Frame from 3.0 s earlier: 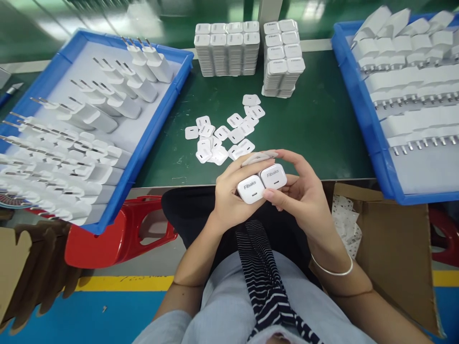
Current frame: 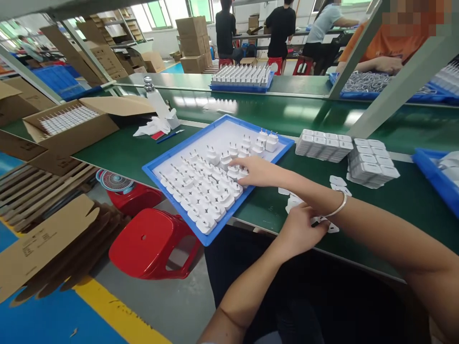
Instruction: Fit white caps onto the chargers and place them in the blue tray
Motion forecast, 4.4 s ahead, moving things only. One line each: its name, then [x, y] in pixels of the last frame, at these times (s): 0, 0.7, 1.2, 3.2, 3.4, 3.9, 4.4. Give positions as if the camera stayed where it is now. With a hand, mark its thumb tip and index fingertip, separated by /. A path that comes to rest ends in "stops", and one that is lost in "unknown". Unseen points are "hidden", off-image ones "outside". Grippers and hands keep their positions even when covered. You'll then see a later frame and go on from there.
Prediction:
small bunch of white caps: [316, 220] [320, 221] [315, 208] hidden [328, 191] [328, 191] [332, 190]
left hand: [333, 223]/[339, 219] [332, 222]/[342, 214] [333, 213]/[338, 210] unknown
right hand: [240, 180]/[227, 166] [247, 166]/[234, 164] [270, 155]/[268, 160] outside outside outside outside

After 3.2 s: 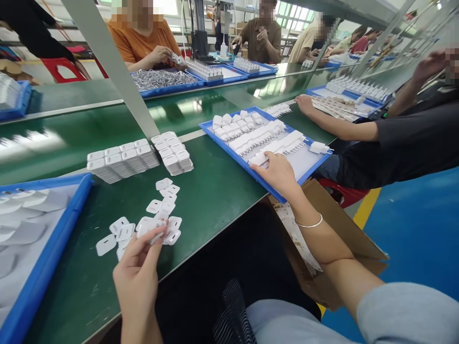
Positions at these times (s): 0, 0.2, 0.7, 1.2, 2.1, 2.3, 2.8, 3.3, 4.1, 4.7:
white charger: [256, 161] [257, 160] [257, 162] [264, 165] [250, 174] [244, 173] [215, 216] [182, 238] [174, 267] [167, 264]
white charger: [264, 157] [265, 155] [265, 156] [269, 161] [255, 163] [252, 165] [230, 187] [199, 222] [191, 249] [186, 248]
small bunch of white caps: hidden [150, 229] [148, 229] [146, 230] hidden hidden [206, 196] [171, 223] [171, 237] [168, 235]
right hand: [253, 164]/[264, 156] [254, 165]/[264, 157] [255, 167]/[266, 156] [260, 169]/[267, 159] [256, 177]/[258, 168] [259, 175]/[257, 170] [232, 199]/[241, 203] [201, 233]/[190, 213] [181, 231]/[183, 222] [197, 215]/[188, 220]

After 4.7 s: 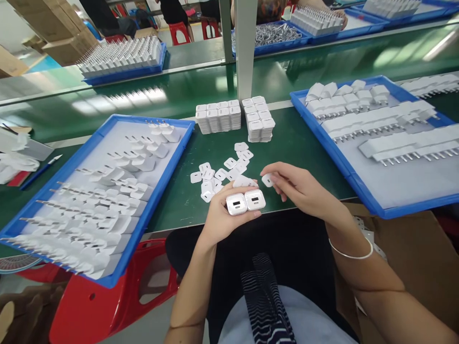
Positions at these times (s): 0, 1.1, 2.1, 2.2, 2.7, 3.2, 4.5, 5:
white charger: [237, 204] [248, 211] [248, 215] [248, 216] [250, 218] [251, 218] [243, 218] [253, 232]
white charger: [255, 200] [261, 199] [261, 201] [261, 202] [263, 204] [263, 203] [262, 208] [274, 230]
small bunch of white caps: [242, 183] [244, 185] [244, 187] [245, 188] [246, 189] [245, 190] [246, 192] [258, 200]
white cap: [268, 180] [275, 200] [262, 201] [262, 202] [264, 204] [264, 202] [262, 208] [274, 230]
left hand: [263, 214]/[258, 191] [260, 207]/[262, 188] [261, 208]/[262, 189] [261, 209]/[263, 190] [262, 210]/[264, 192] [262, 209]/[263, 191] [272, 224]/[262, 196] [281, 246]/[278, 217]
right hand: [272, 177]/[261, 178] [275, 199]/[279, 197] [261, 202]/[263, 196] [261, 205]/[264, 195] [263, 209]/[269, 195] [264, 199]/[271, 199] [276, 194]/[267, 196] [260, 196]/[265, 198]

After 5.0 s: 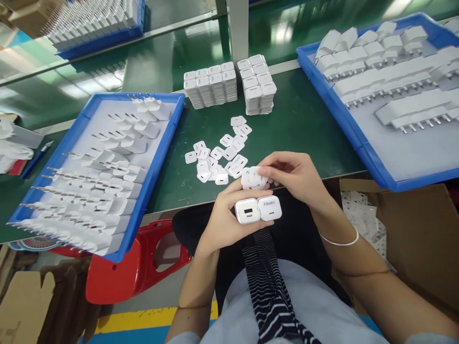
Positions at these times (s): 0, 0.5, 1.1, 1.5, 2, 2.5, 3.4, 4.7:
white charger: [247, 210] [239, 196] [244, 194] [243, 198] [247, 199] [250, 199] [244, 195] [242, 191]
white charger: [270, 207] [259, 191] [260, 184] hidden hidden hidden [263, 186] [259, 181]
small bunch of white caps: [253, 178] [244, 171] [244, 167] [250, 168] [251, 168] [253, 170] [248, 168] [247, 165]
white cap: [270, 207] [259, 191] [260, 183] hidden hidden hidden [263, 186] [259, 180]
white cap: hidden [259, 169] [277, 164] [252, 195] [251, 197] [252, 197] [244, 195] [242, 191]
left hand: [277, 222]/[274, 194] [270, 210]/[262, 180] [267, 195]/[263, 172] [266, 195]/[266, 174] [267, 193]/[267, 174] [267, 193]/[269, 176] [270, 198]/[268, 175] [268, 192]/[262, 169]
right hand: [254, 173]/[260, 175] [262, 169]/[249, 164] [277, 168]/[271, 157] [255, 197]/[249, 189] [256, 197]/[246, 192] [255, 196]/[247, 191] [257, 176]/[267, 165] [249, 183]/[243, 154]

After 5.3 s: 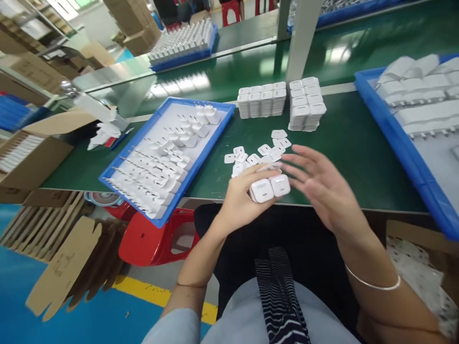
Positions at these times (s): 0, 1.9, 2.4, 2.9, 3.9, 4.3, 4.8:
white charger: hidden hidden hidden outside [314, 186] [265, 186] [271, 193]
white charger: hidden hidden hidden outside [338, 173] [287, 182] [290, 196]
small bunch of white caps: [267, 167] hidden hidden hidden hidden [286, 168] [301, 179]
right hand: [293, 181]/[294, 149] [314, 166]/[310, 161] [317, 163]/[315, 161] outside [301, 200]/[343, 176] [311, 198]/[313, 183] [299, 187]/[299, 180]

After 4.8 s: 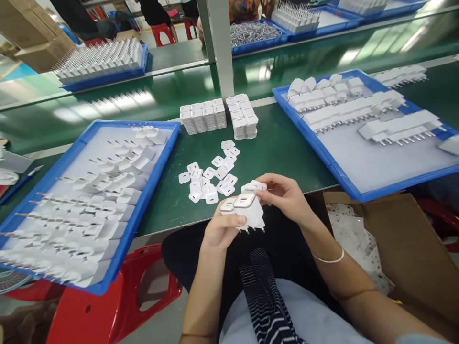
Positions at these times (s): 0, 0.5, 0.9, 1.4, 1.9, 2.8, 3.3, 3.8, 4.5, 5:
white charger: [231, 208] [241, 202] [238, 206] [242, 204] [245, 209] [248, 215] [248, 216] [242, 212] [243, 208] [249, 212]
white charger: [248, 206] [259, 197] [259, 203] [260, 196] [256, 197] [260, 202] [260, 203] [261, 205] [257, 197] [260, 194]
white cap: hidden hidden hidden [268, 178] [263, 197] [263, 201] [263, 203] [261, 205] [257, 197] [260, 193]
white cap: hidden hidden hidden hidden hidden hidden hidden hidden [272, 186] [253, 210]
left hand: [246, 218]/[253, 203] [269, 212]/[263, 187] [268, 220]/[266, 195] [267, 210]/[259, 187] [260, 206]/[260, 186] [259, 208]/[262, 192] [260, 210]/[264, 193] [270, 219]/[263, 194] [262, 208]/[258, 187] [262, 207]/[263, 188]
right hand: [253, 196]/[253, 188] [265, 184]/[251, 178] [263, 185]/[252, 180] [274, 184]/[267, 170] [266, 200]/[265, 187] [264, 208]/[266, 187] [261, 205]/[273, 187] [266, 187]/[263, 180] [273, 189]/[271, 178] [256, 212]/[251, 200]

